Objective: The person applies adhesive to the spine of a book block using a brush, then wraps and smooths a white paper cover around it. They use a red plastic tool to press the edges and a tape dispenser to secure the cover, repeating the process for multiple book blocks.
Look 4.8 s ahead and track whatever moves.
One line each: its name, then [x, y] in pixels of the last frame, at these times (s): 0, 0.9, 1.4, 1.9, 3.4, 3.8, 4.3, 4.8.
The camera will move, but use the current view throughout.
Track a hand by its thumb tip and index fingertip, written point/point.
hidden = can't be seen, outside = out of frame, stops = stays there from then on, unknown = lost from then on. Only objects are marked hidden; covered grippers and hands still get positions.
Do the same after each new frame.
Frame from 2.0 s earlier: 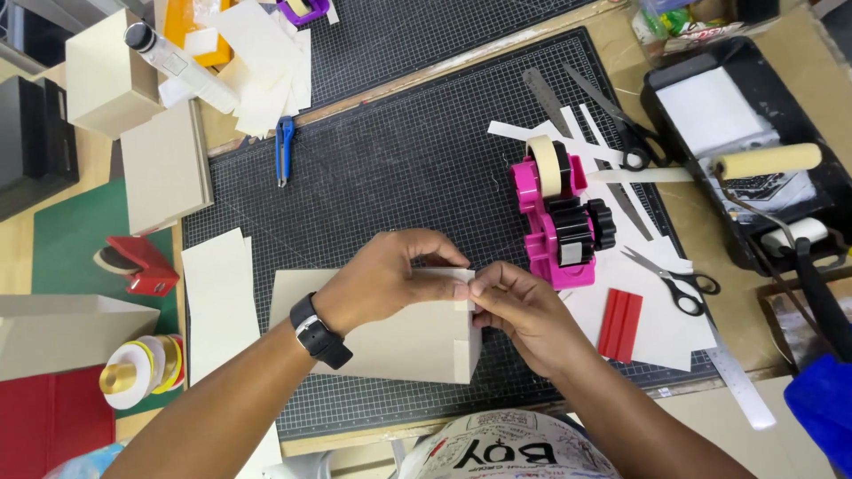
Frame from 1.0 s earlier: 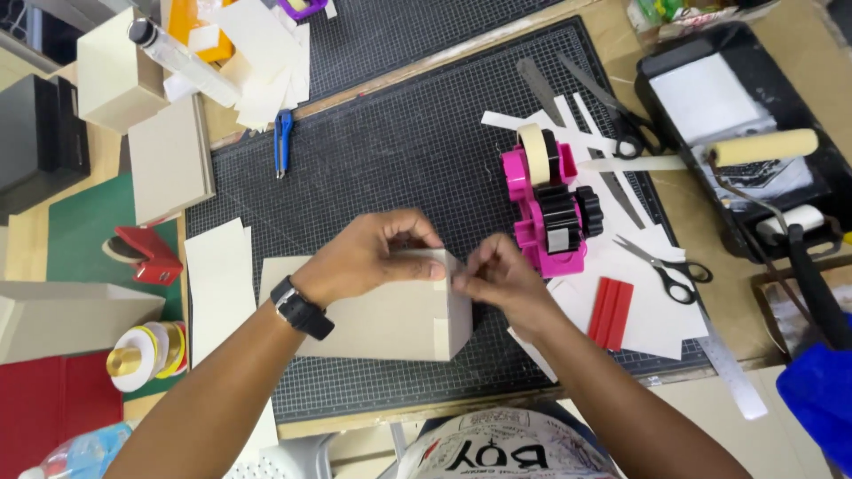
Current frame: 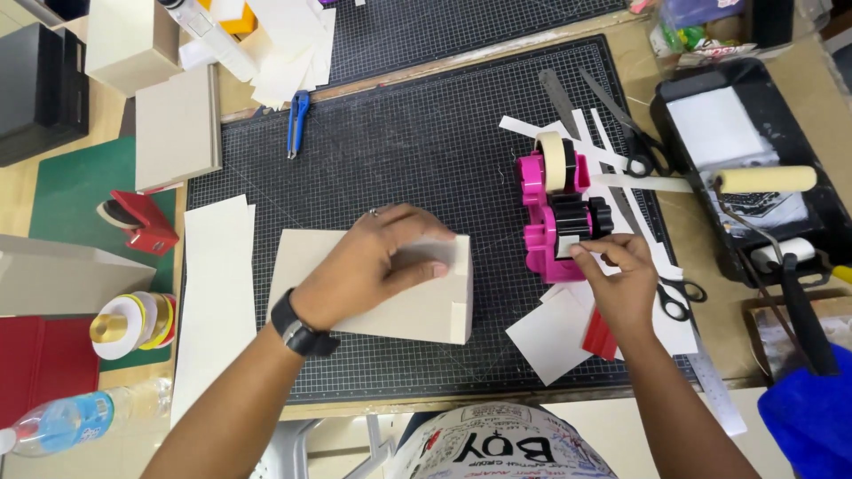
small piece of masking tape: [568, 246] [478, 297] [470, 293] [469, 293] [463, 294] [467, 296] [475, 298] [474, 302]
left hand: [446, 270]/[455, 239] [441, 278]/[452, 241] [450, 292]/[452, 242] [454, 294]/[456, 242] [427, 319]/[463, 283] [442, 322]/[470, 285] [445, 330]/[468, 286] [460, 326]/[470, 289]
right hand: [572, 252]/[581, 243] [503, 296]/[496, 290] [500, 292]/[493, 282] [497, 291]/[490, 283] [480, 298]/[479, 308] [477, 299]/[477, 307] [480, 295]/[500, 296] [468, 292]/[494, 282]

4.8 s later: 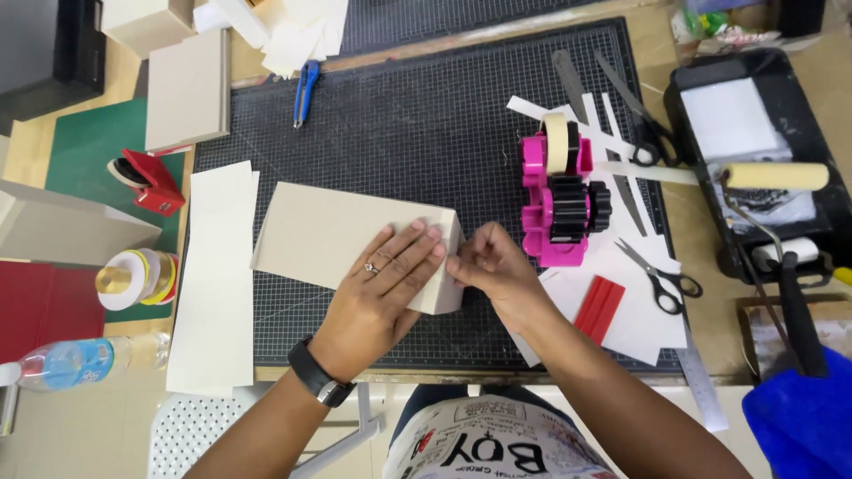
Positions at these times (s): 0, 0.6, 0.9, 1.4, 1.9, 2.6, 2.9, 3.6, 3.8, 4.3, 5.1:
grey cardboard box: [359, 246] [366, 257] [359, 262] [348, 268] [364, 246] [347, 253] [347, 261] [332, 285] [343, 288] [358, 293] [351, 312]
red plastic squeegee: [599, 309] [599, 309] [595, 309] [605, 303] [425, 294] [478, 231] [414, 303] [368, 289] [389, 238] [319, 323] [306, 371]
left hand: [435, 288]/[446, 251] [440, 292]/[450, 261] [433, 297]/[435, 287] [429, 387]/[392, 318] [466, 279]/[470, 268] [442, 282]/[449, 261] [427, 303]/[435, 273] [404, 326]/[416, 297] [382, 317]/[388, 272] [385, 326]/[381, 279] [382, 353]/[366, 385]
right hand: [449, 260]/[476, 253] [476, 248]/[497, 250] [589, 301]/[629, 297] [603, 308]/[627, 294] [454, 304]/[429, 269] [480, 242]/[488, 193] [417, 301]/[420, 288] [370, 294]/[377, 276] [388, 246]/[401, 226] [335, 323]/[336, 307] [337, 365]/[319, 348]

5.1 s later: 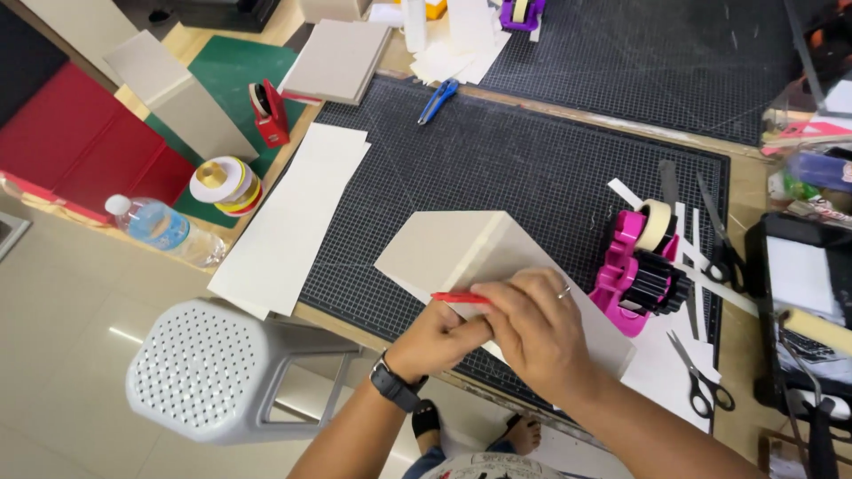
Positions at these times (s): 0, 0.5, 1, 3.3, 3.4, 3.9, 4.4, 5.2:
grey cardboard box: [486, 277] [482, 290] [481, 281] [538, 221] [544, 219] [558, 209] [516, 222] [515, 212]
red plastic squeegee: [463, 298] [521, 230] [603, 220] [623, 369] stops
long thin glue brush: hidden hidden hidden hidden hidden hidden outside [832, 310]
left hand: [491, 322]/[472, 342] [490, 326]/[495, 317] [471, 328]/[471, 313] outside/[611, 474] [617, 447]/[628, 443] [610, 303]/[606, 286] [604, 227]/[580, 233] [612, 215]/[593, 225]
right hand: [488, 305]/[480, 285] [524, 241]/[534, 228] [594, 227]/[621, 204] [559, 304]/[588, 268] [579, 317]/[616, 278] [783, 459]/[810, 454] outside [817, 302]/[814, 311]

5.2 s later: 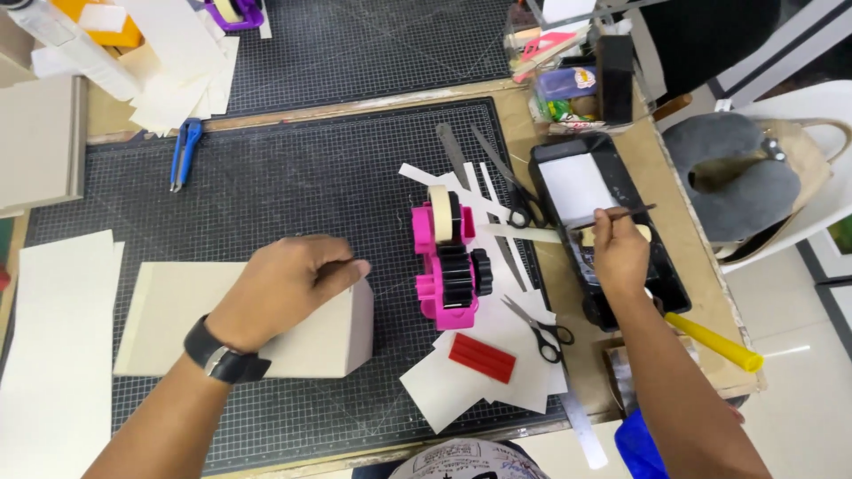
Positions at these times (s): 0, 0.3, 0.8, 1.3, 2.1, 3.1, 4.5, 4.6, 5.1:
long thin glue brush: [612, 217] [623, 209] [466, 402] [463, 410] [483, 356] [499, 319] [606, 217] [626, 214] [484, 371]
left hand: [359, 266]/[349, 280] [368, 266]/[340, 281] [363, 271]/[332, 287] [367, 273]/[342, 289] [359, 261]/[308, 286] [349, 243]/[348, 288] [355, 237]/[348, 285] [357, 237]/[349, 284] [348, 247]/[309, 291]
right hand: [600, 215]/[602, 222] [609, 210]/[613, 219] [471, 400]/[450, 377] [447, 409]/[428, 389] [443, 355]/[427, 341] [468, 309]/[442, 304] [590, 215]/[596, 227] [606, 207]/[602, 222] [458, 361]/[445, 343]

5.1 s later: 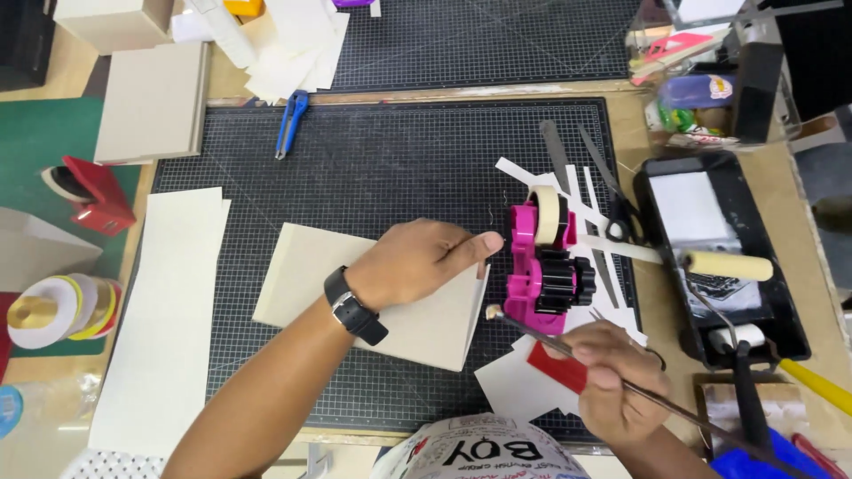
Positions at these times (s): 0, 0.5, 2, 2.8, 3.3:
long thin glue brush: [628, 387] [587, 432] [643, 324] [644, 309] [777, 347]
left hand: [496, 239]/[441, 276] [494, 239]/[433, 269] [500, 223]/[471, 281] [500, 223]/[468, 282] [503, 259]/[483, 305]
right hand: [598, 372]/[582, 350] [572, 422]/[551, 403] [617, 307]/[582, 300] [614, 291]/[580, 285] [755, 316]/[760, 323]

